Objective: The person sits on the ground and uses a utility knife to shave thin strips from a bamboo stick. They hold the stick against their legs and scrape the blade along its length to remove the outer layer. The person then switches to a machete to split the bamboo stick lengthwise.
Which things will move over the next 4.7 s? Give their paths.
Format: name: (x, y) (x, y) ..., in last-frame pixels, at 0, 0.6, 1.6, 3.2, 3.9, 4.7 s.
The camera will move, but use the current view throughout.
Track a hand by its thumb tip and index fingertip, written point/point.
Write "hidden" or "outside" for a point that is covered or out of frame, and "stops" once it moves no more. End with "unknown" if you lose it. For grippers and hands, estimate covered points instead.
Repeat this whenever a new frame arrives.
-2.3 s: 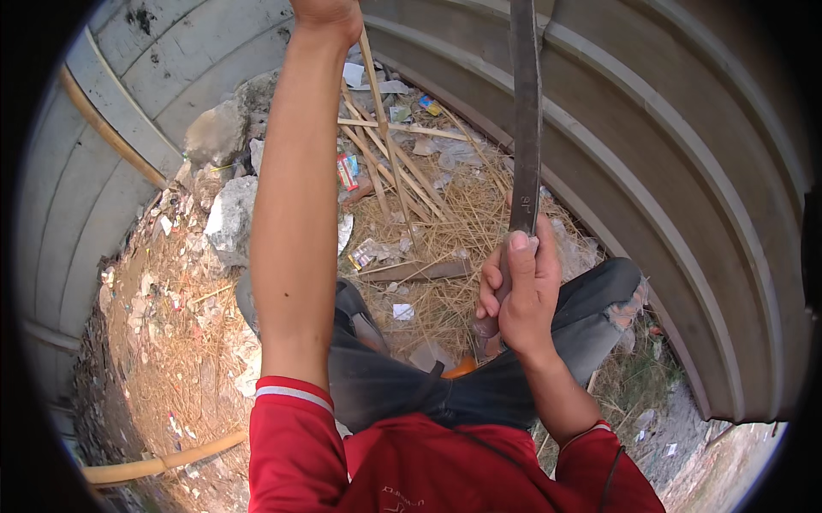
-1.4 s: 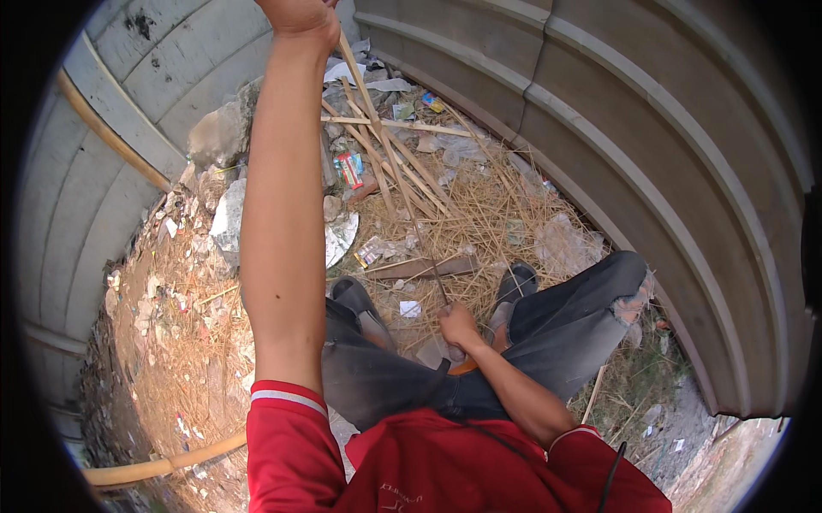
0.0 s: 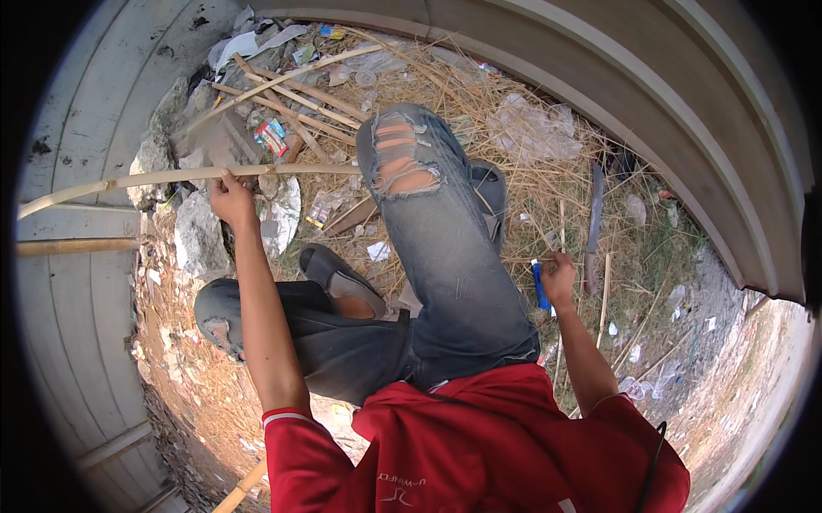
long flat bamboo strip: (199, 173) (197, 162) (216, 154) (204, 168) (207, 166) (215, 158)
small silver and blue gadget: hidden hidden (490, 300) (515, 282) (512, 289) (499, 296)
left hand: (225, 169)/(230, 169) (188, 169)/(191, 161) (174, 187)/(179, 182) (177, 192)/(183, 188) stops
right hand: (547, 264)/(550, 253) (680, 403)/(572, 424) (517, 325)/(521, 321) (523, 280)/(514, 272) (522, 289)/(506, 285) (524, 287)/(510, 285)

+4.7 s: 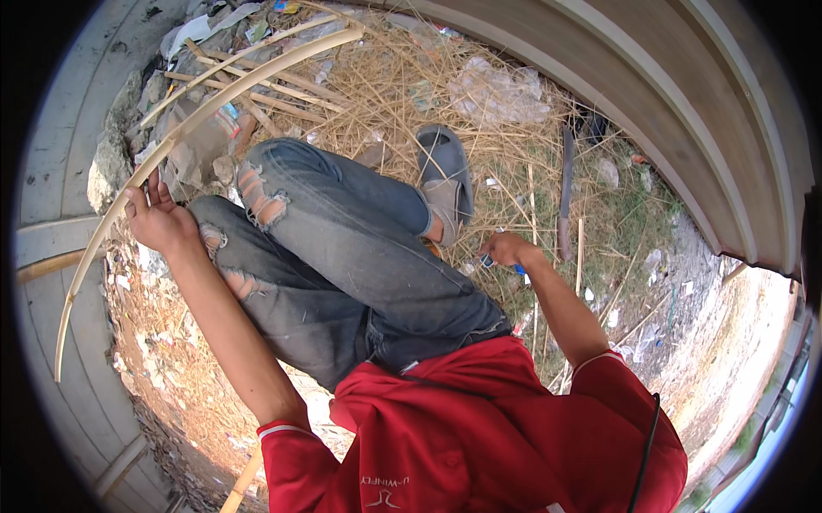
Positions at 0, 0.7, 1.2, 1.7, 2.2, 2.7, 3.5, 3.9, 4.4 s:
long flat bamboo strip: (161, 151) (160, 155) (223, 210) (271, 218) (289, 235) (345, 218) (344, 240) (348, 232) (354, 241)
blue utility knife: (519, 269) (506, 246) (531, 160) (344, 73) (292, 121) (373, 210) (424, 162) (379, 191) (389, 205)
left hand: (127, 191)/(134, 181) (127, 194)/(135, 182) (205, 231)/(204, 215) (270, 260)/(284, 242) (302, 261)/(290, 220) (348, 227)/(353, 225) (344, 249)/(346, 256) (349, 246)/(346, 250) (351, 257)/(348, 259)
right hand: (494, 255)/(479, 253) (508, 263)/(513, 248) (518, 173)/(523, 174) (298, 92)/(308, 82) (274, 150)/(284, 139) (374, 214)/(403, 206) (417, 158)/(452, 171) (383, 171)/(419, 175) (385, 201)/(426, 208)

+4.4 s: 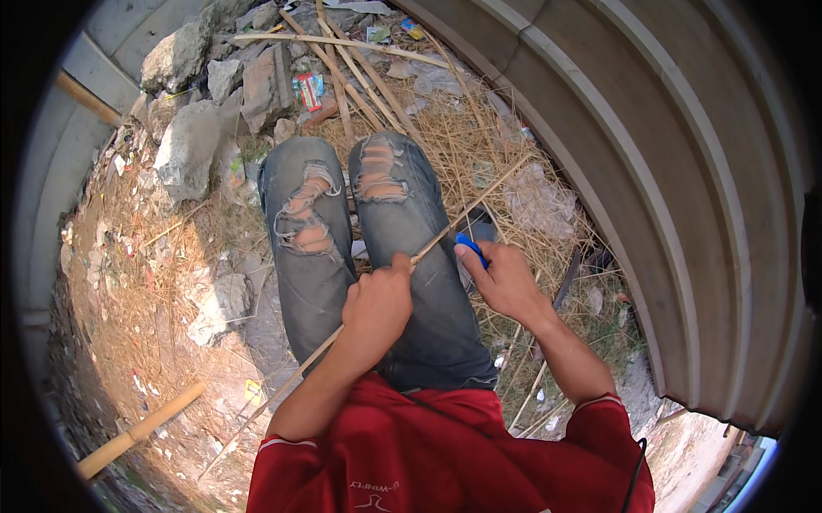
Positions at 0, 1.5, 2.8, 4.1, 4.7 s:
long flat bamboo strip: (412, 263) (400, 260) (383, 280) (403, 256) (402, 261)
blue utility knife: (471, 249) (458, 228) (595, 180) (437, 262) (506, 183)
left hand: (404, 274)/(397, 275) (400, 269)/(386, 276) (383, 283)/(369, 290) (399, 266)/(387, 270) (398, 274)/(384, 278)
right hand: (463, 244)/(481, 265) (457, 222)/(475, 236) (589, 175)/(586, 202) (427, 264)/(447, 272) (495, 180)/(504, 198)

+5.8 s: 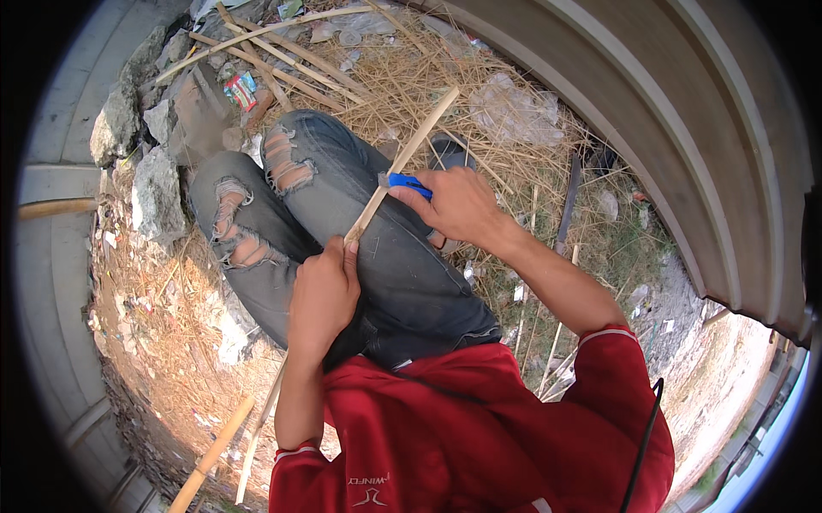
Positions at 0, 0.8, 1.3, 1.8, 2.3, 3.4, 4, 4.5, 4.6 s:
long flat bamboo strip: (352, 239) (354, 270) (353, 259) (325, 244) (308, 253) (344, 228) (354, 244) (344, 224) (344, 244)
blue utility knife: (410, 186) (517, 118) (422, 161) (385, 214) (460, 147) (426, 165) (390, 225) (380, 209) (422, 121)
left hand: (353, 242)/(342, 259) (356, 274)/(356, 296) (362, 258)/(362, 276) (346, 235)/(345, 243) (334, 244)/(330, 254) (351, 231)/(348, 215) (357, 250)/(353, 220) (343, 240)/(339, 207) (346, 259)/(343, 227)
right hand: (394, 197)/(423, 200) (498, 115)/(482, 127) (383, 170)/(394, 176) (376, 227)/(394, 215) (424, 170)/(426, 175) (439, 163)/(433, 191) (376, 241)/(405, 234) (369, 213)/(400, 197) (415, 143)/(447, 145)

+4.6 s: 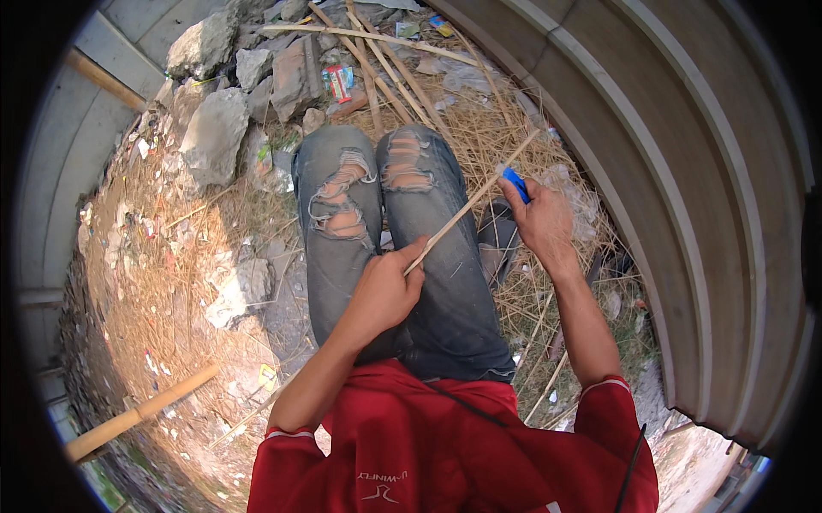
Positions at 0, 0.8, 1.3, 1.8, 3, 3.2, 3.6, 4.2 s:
long flat bamboo strip: (421, 256) (436, 247) (422, 264) (422, 276) (377, 262) (385, 248) (389, 248) (419, 259)
blue utility knife: (516, 185) (465, 255) (574, 174) (542, 188) (553, 220) (505, 264) (513, 300) (528, 249)
left hand: (420, 270)/(425, 242) (439, 261)/(430, 241) (424, 272)/(426, 259) (434, 284)/(435, 269) (379, 277)/(371, 258) (393, 259)/(384, 239) (396, 258)/(388, 238) (427, 262)/(430, 256)
right hand: (508, 200)/(525, 211) (454, 257)/(477, 262) (570, 179)/(570, 209) (535, 194)/(544, 220) (539, 223)/(549, 234) (483, 292)/(507, 277) (499, 332)/(507, 315) (525, 248)/(526, 265)

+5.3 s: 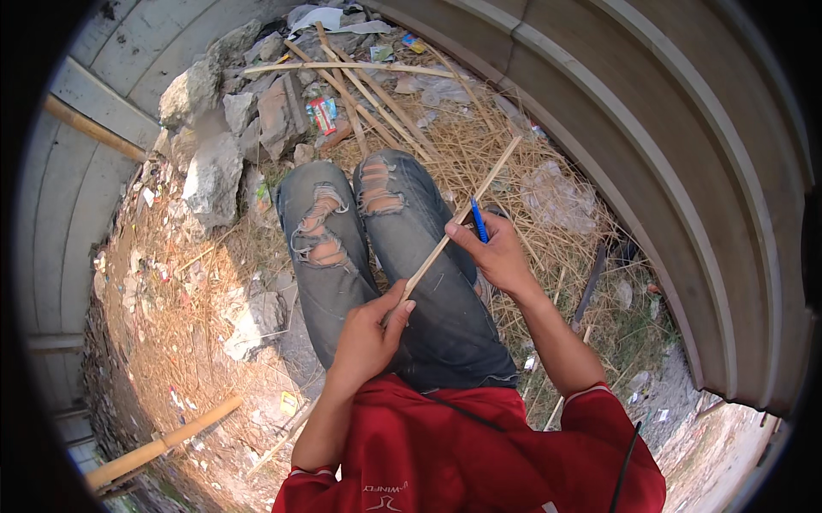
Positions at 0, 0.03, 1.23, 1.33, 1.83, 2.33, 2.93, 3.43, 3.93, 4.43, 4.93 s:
long flat bamboo strip: (403, 295) (403, 295) (375, 309) (367, 289) (395, 260) (391, 270) (401, 289) (384, 321) (394, 306) (403, 283) (398, 288)
blue utility knife: (479, 222) (476, 224) (605, 156) (602, 156) (444, 234) (456, 248) (522, 175) (597, 153) (512, 184) (451, 259) (442, 262)
left hand: (412, 304)/(405, 284) (411, 304)/(404, 283) (382, 313)/(374, 290) (377, 300)/(366, 275) (401, 273)/(394, 245) (398, 281)/(391, 254) (410, 297)/(401, 273) (398, 325)/(391, 306) (407, 308)/(405, 297) (407, 285)/(404, 294) (403, 291)/(396, 300)
right hand: (450, 228)/(454, 236) (447, 231)/(452, 240) (589, 148)/(583, 175) (594, 155)/(585, 180) (436, 233)/(460, 236) (448, 245)/(471, 253) (515, 183)/(523, 211) (587, 152)/(573, 176) (486, 181)/(474, 188) (427, 267)/(448, 265) (434, 261)/(462, 263)

